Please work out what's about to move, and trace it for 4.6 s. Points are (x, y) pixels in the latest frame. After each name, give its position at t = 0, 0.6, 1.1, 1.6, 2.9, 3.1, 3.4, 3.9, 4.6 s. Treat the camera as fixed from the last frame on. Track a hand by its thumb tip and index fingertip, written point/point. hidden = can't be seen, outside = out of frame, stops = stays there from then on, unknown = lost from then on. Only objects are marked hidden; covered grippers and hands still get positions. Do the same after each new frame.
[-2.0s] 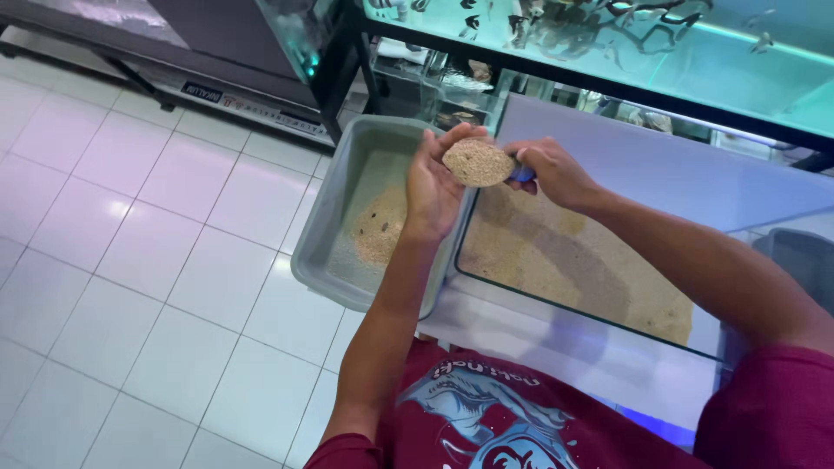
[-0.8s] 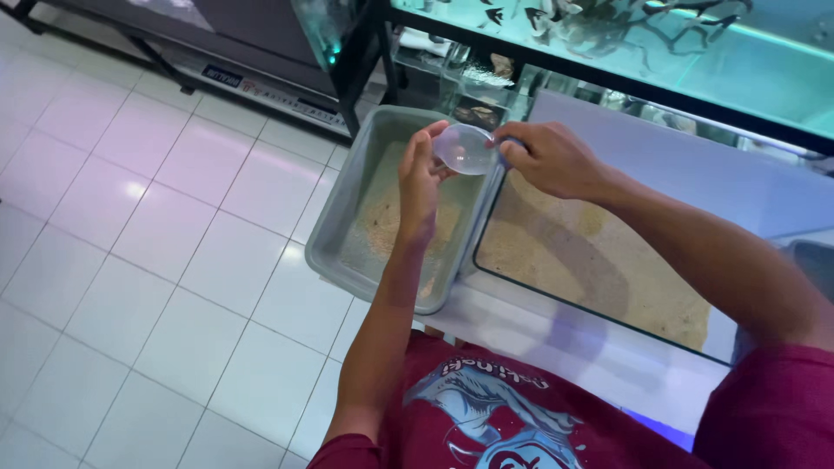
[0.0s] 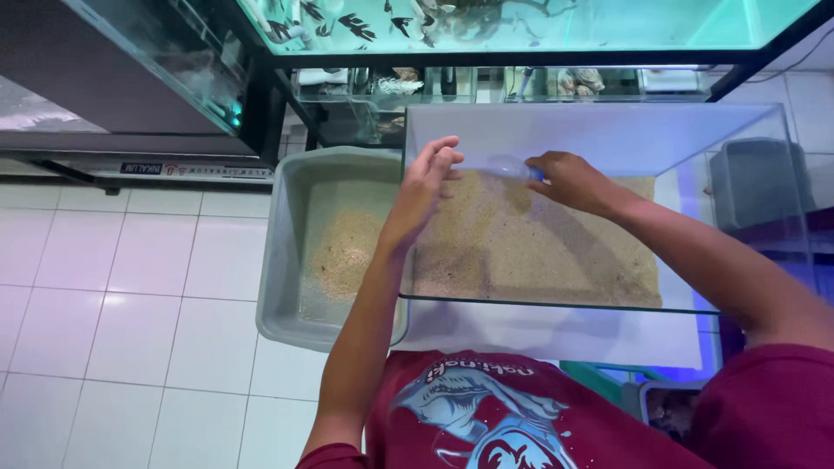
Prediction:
clear plastic scoop with blue handle: (511, 168) (459, 234) (452, 273) (478, 202) (316, 232) (321, 221) (356, 183) (495, 162) (463, 249)
left hand: (447, 149)/(458, 140) (445, 152)/(450, 141) (438, 155)/(446, 142) (411, 143)/(446, 139) (286, 242)/(306, 246) (297, 236)/(311, 246) (309, 196)/(325, 181) (435, 149)/(447, 141) (444, 159)/(451, 151)
right hand: (528, 184)/(526, 164) (476, 244)/(477, 230) (467, 255)/(465, 270) (507, 194)/(489, 207) (336, 229)/(323, 217) (345, 225)/(322, 211) (380, 178)/(371, 171) (522, 157)/(511, 152) (478, 250)/(480, 247)

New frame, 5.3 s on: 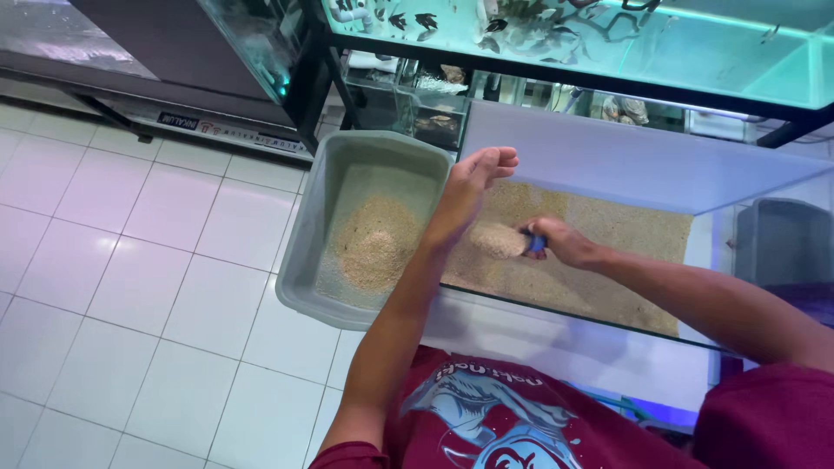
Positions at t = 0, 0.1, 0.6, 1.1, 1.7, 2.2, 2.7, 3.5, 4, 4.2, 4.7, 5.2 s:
clear plastic scoop with blue handle: (506, 241) (517, 225) (446, 173) (361, 210) (390, 185) (540, 180) (511, 198) (487, 264) (533, 177) (485, 159) (377, 175) (378, 191)
left hand: (494, 150)/(515, 151) (488, 144)/(518, 150) (391, 145)/(429, 137) (320, 199)/(334, 188) (333, 188)/(344, 174) (517, 142)/(529, 137) (516, 144)/(519, 133) (503, 142)/(512, 133) (473, 122)/(510, 127) (431, 124)/(471, 118) (321, 177)/(340, 161) (362, 213)/(353, 217)
right hand: (530, 227)/(516, 236) (543, 215)/(524, 225) (473, 163)/(468, 189) (366, 213)/(397, 210) (406, 190)/(404, 173) (574, 170)/(555, 181) (521, 212)/(521, 197) (502, 251)/(507, 271) (565, 184)/(545, 202) (517, 160)/(501, 176) (391, 167)/(415, 176) (399, 196)/(389, 179)

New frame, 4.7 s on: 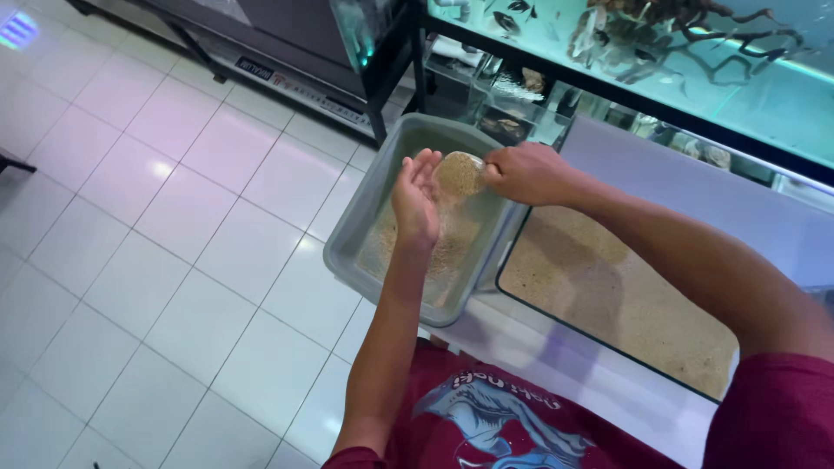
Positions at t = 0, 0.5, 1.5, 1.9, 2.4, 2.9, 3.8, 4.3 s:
clear plastic scoop with blue handle: (464, 173) (457, 188) (636, 221) (620, 259) (548, 292) (588, 264) (465, 168) (444, 201)
left hand: (407, 161)/(427, 150) (429, 204)/(415, 205) (623, 178)/(638, 181) (623, 209)/(632, 202) (620, 205)/(630, 198) (610, 181)/(625, 188) (416, 143)/(439, 134) (402, 198)/(383, 195)
right hand: (482, 168)/(500, 183) (477, 198)/(470, 179) (648, 236)/(647, 226) (627, 282)/(634, 269) (557, 301)/(560, 304) (616, 276)/(599, 282) (490, 160)/(484, 173) (455, 216)/(468, 198)

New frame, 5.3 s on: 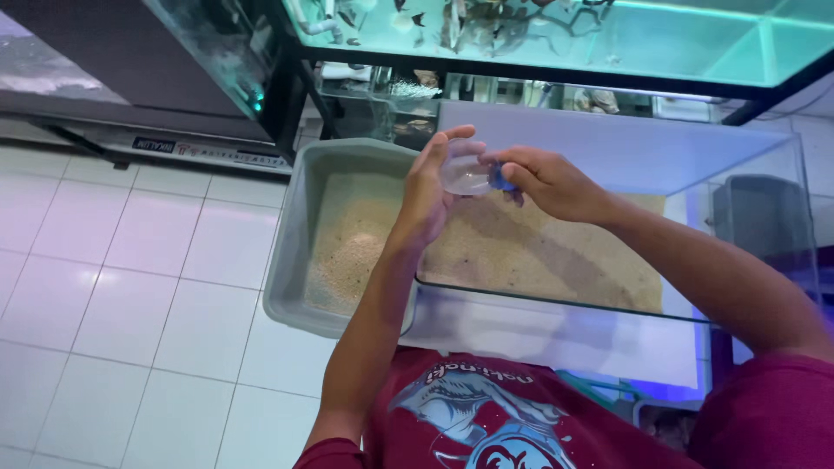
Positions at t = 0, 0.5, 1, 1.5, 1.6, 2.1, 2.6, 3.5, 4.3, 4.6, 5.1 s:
clear plastic scoop with blue handle: (472, 173) (511, 189) (451, 244) (462, 275) (469, 263) (491, 188) (483, 184) (366, 169) (353, 167) (459, 138) (499, 205)
left hand: (439, 135)/(469, 129) (463, 132)/(478, 129) (460, 134)/(472, 127) (457, 135)/(472, 130) (457, 135)/(472, 129) (448, 133)/(475, 135) (445, 146)/(477, 150) (304, 187)/(316, 178) (318, 191)/(323, 180) (394, 150)/(404, 138) (487, 160)/(494, 150)
right hand: (504, 161)/(485, 159) (528, 208)/(526, 187) (468, 259)/(460, 241) (489, 278)/(488, 277) (496, 268)/(490, 267) (512, 195)/(491, 180) (505, 193)/(486, 186) (381, 176)/(386, 164) (377, 179)/(358, 151) (477, 156)/(473, 122) (523, 216)/(512, 196)

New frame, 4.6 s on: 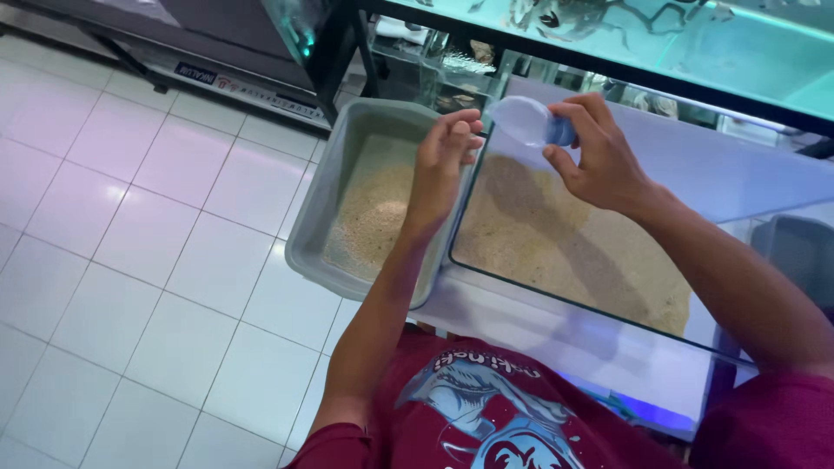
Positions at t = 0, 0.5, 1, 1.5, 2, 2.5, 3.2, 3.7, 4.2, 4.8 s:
clear plastic scoop with blue handle: (530, 122) (544, 201) (485, 243) (513, 236) (554, 186) (421, 146) (384, 179) (488, 139) (545, 175) (496, 203)
left hand: (464, 121)/(475, 111) (557, 153)/(564, 142) (544, 146)/(553, 133) (540, 138)/(554, 133) (515, 118)/(549, 130) (355, 113)/(384, 103) (342, 178)/(330, 175) (451, 104)/(469, 89) (536, 112)/(542, 102) (529, 110)/(535, 99)
right hand: (546, 146)/(550, 108) (567, 218)/(560, 194) (501, 257)/(499, 237) (540, 242)/(520, 239) (589, 197)/(557, 190) (448, 148)/(433, 139) (407, 177)/(394, 170) (517, 159)/(503, 130) (562, 200)/(559, 172) (502, 221)/(505, 193)

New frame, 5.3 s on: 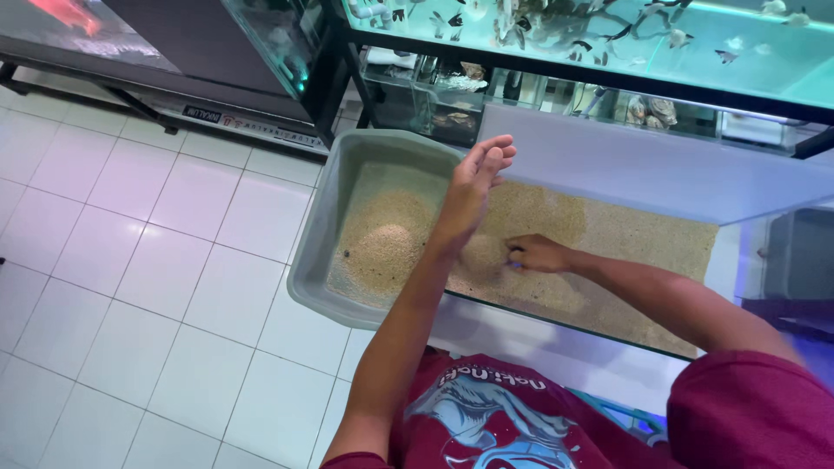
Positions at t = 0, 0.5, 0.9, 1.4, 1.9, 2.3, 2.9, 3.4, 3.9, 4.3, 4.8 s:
clear plastic scoop with blue handle: (490, 255) (527, 226) (501, 194) (386, 189) (380, 210) (382, 199) (532, 167) (519, 213) (498, 247) (520, 239) (512, 196)
left hand: (499, 148)/(511, 137) (503, 151)/(523, 144) (461, 149)/(500, 148) (333, 174)/(358, 160) (340, 220)/(338, 222) (350, 194)/(358, 184) (490, 146)/(499, 137) (526, 164)/(537, 158) (523, 167)/(532, 158) (519, 165)/(534, 156) (465, 152)/(508, 153)
right hand: (508, 258)/(506, 261) (554, 235)/(527, 235) (532, 203)/(505, 205) (401, 180)/(401, 181) (404, 215)/(389, 196) (403, 214)/(389, 185) (555, 191)/(554, 161) (536, 229)/(532, 212) (512, 248)/(514, 251) (545, 235)/(536, 246) (543, 200)/(507, 200)

